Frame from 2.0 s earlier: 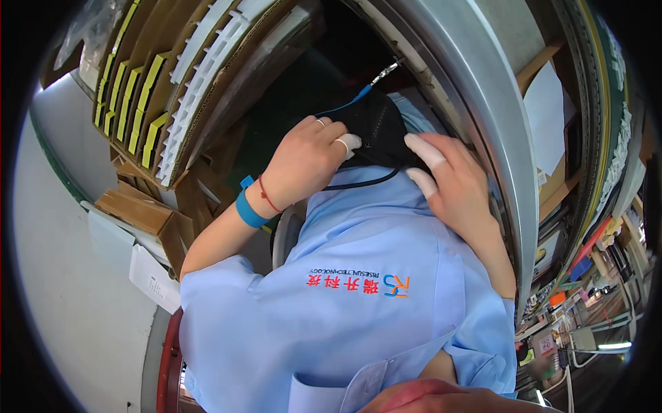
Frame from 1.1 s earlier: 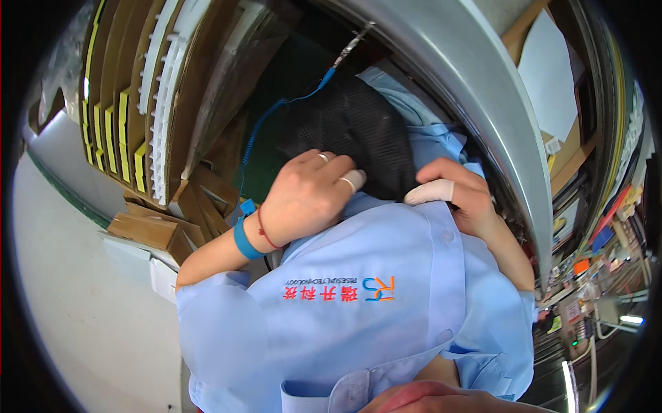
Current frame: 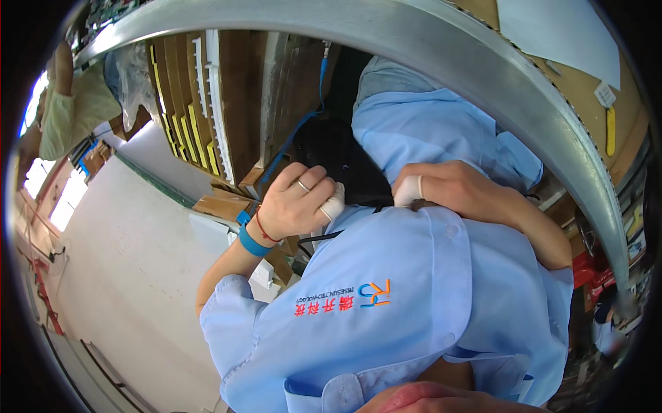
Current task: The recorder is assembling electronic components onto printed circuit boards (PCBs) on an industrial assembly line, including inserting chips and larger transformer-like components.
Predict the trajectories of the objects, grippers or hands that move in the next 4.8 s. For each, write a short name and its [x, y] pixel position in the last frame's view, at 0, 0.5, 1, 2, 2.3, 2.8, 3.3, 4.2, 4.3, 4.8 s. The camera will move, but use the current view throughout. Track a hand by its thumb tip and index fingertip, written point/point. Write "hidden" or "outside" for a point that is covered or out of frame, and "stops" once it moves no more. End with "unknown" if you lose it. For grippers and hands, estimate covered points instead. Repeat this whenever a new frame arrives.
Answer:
left hand: [327, 197]/[331, 192] [340, 214]/[341, 207] [342, 219]/[343, 208] [343, 214]/[355, 196] [340, 199]/[355, 180] [208, 114]/[203, 104] [362, 149]/[361, 138] [371, 109]/[379, 93] [297, 73]/[300, 52] unknown
right hand: [416, 212]/[409, 206] [426, 222]/[417, 207] [407, 203]/[380, 183] [424, 184]/[406, 163] [472, 151]/[470, 116] [486, 155]/[481, 133] [500, 176]/[505, 163] unknown

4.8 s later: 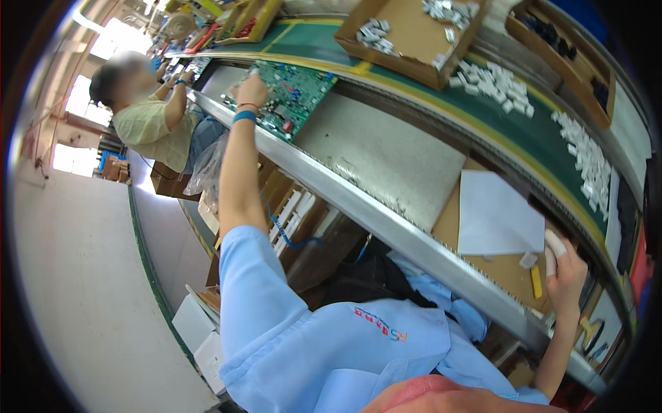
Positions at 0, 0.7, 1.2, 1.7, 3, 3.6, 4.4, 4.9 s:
green circuit board: [300, 100] [318, 106] [409, 152] [524, 237] [515, 236] stops
green circuit board: [257, 88] [267, 98] [334, 113] [451, 175] [429, 171] stops
long white connector: hidden hidden hidden [585, 197] [583, 198] [516, 172] [529, 183] [529, 183]
white connector: hidden hidden hidden hidden hidden [480, 158] [477, 211] [473, 238]
left hand: [261, 83]/[259, 79] [302, 75]/[285, 76] [363, 112]/[356, 93] [489, 193]/[498, 162] [559, 120]/[558, 115] [477, 161]/[483, 157] [466, 230]/[454, 230] [545, 159]/[538, 151]
right hand: [551, 253]/[551, 234] [569, 240]/[570, 224] [578, 230]/[584, 212] [581, 199]/[585, 194] [582, 200]/[583, 195] [520, 175]/[520, 171] [564, 168]/[565, 163] [565, 166]/[568, 161]

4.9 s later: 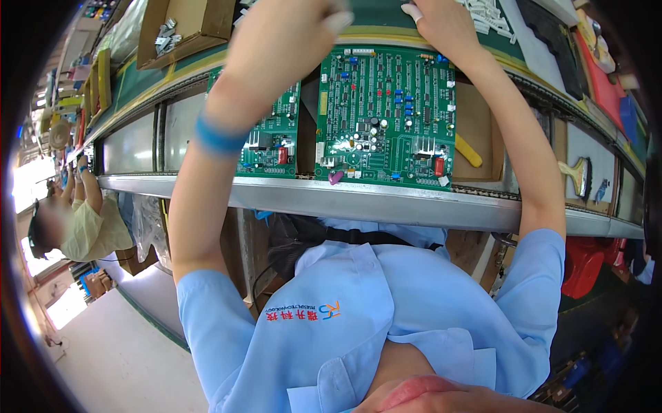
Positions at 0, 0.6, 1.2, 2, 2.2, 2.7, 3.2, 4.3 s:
white connector: hidden hidden [182, 105] [203, 158] stops
long white connector: hidden hidden hidden outside [260, 31] [231, 73] hidden [229, 73]
left hand: [349, 16]/[341, 15] outside [186, 111]/[188, 114] [181, 137]/[183, 139] [160, 96]/[164, 92] [175, 88]/[173, 84] [174, 93]/[174, 87] [177, 94]/[179, 92]
right hand: [410, 9]/[410, 2] [402, 8]/[404, 2] [423, 1]/outside outside [281, 24]/[284, 19] [244, 61]/[250, 58] [251, 66]/[256, 61] [549, 56]/[545, 39]

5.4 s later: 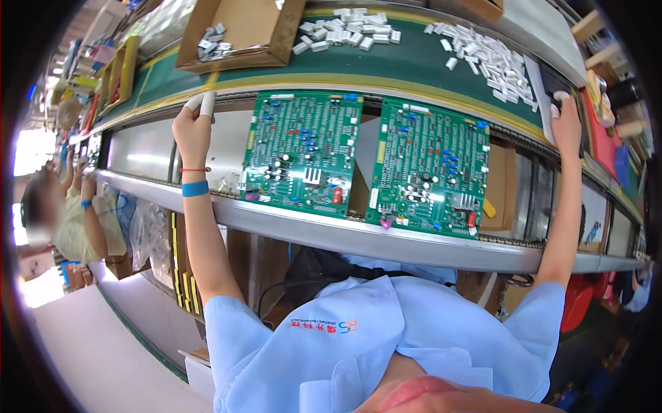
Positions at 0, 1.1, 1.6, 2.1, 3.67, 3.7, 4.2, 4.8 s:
shallow cardboard box of metal parts: [240, 27] [240, 27] [240, 27] [240, 27] [240, 27] [240, 27] [228, 14] [227, 20]
black square component: [555, 101] [405, 183] [392, 193] [398, 190] stops
black square component: hidden hidden hidden hidden [473, 164] [473, 165] [472, 150] [473, 151]
left hand: [209, 100]/[207, 96] [212, 42]/[207, 42] [216, 35]/[205, 38] [253, 21]/[259, 12] [276, 79]/[286, 61] [250, 68]/[257, 50] [232, 70]/[233, 63] [235, 62]/[236, 51]
right hand: [554, 104]/[556, 93] [413, 195]/[407, 174] [405, 202]/[399, 183] [415, 198]/[408, 179] [465, 181]/[471, 154] [466, 181]/[472, 153] [466, 163]/[472, 141] [468, 163]/[471, 142]

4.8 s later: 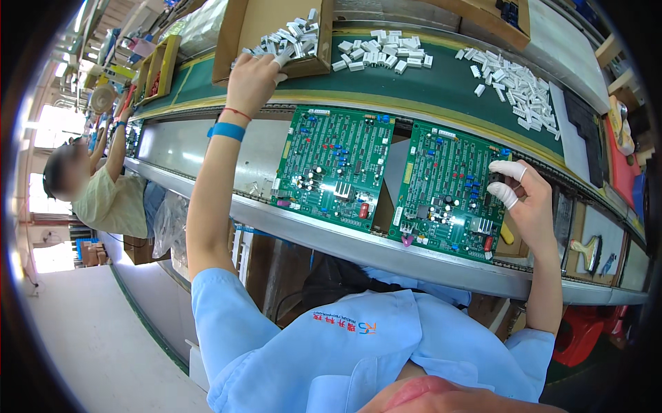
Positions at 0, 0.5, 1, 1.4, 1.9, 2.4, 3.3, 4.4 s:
shallow cardboard box of metal parts: [274, 33] [280, 50] stops
black square component: [496, 179] [502, 170] [498, 179] [510, 176] [513, 163] [521, 163] [309, 172] [293, 181]
small gray metal part: hidden hidden [273, 49] [277, 167] [280, 176] [284, 177] hidden hidden
left hand: [279, 74]/[281, 63] [308, 47]/[310, 38] [280, 42]/[284, 35] [264, 168]/[269, 155] [272, 177]/[275, 170] [272, 177]/[277, 170] [270, 96]/[269, 94] [263, 102]/[263, 94]
right hand: [491, 191]/[495, 170] [498, 175]/[491, 159] [500, 183]/[492, 167] [512, 171]/[504, 160] [512, 170]/[508, 151] [518, 170]/[513, 151] [323, 178]/[301, 163] [471, 4]/outside

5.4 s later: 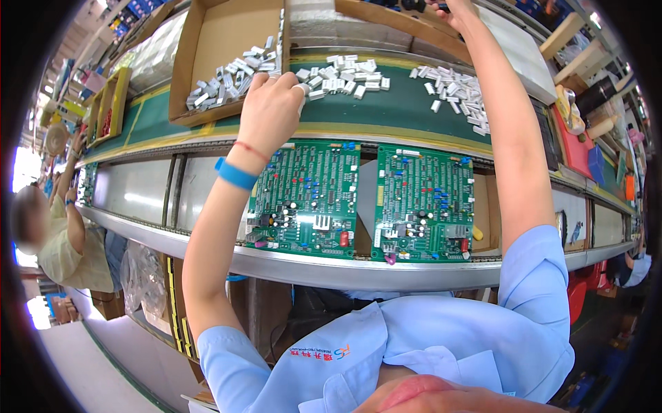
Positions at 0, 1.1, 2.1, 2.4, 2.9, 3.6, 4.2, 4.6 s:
round black component: [439, 7] [410, 245] stops
round black component: hidden hidden hidden hidden hidden [452, 190] [450, 198] [439, 208]
wide white connector: [303, 89] [376, 167] [393, 207] [399, 219] [407, 235] [416, 253] stops
wide white connector: hidden hidden hidden hidden hidden hidden [284, 187] [279, 237]
left hand: [301, 99]/[303, 97] [372, 167]/[372, 163] [382, 206]/[386, 197] [395, 240]/[402, 234] [393, 245]/[401, 237] [347, 85]/[339, 88] [282, 197]/[282, 184] [282, 233]/[282, 226]
right hand: outside [421, 248]/[421, 237] [418, 235]/[418, 218] [452, 180]/[441, 170] [462, 189]/[446, 179] [464, 188]/[437, 181] [454, 197]/[439, 186] [446, 199]/[432, 189]

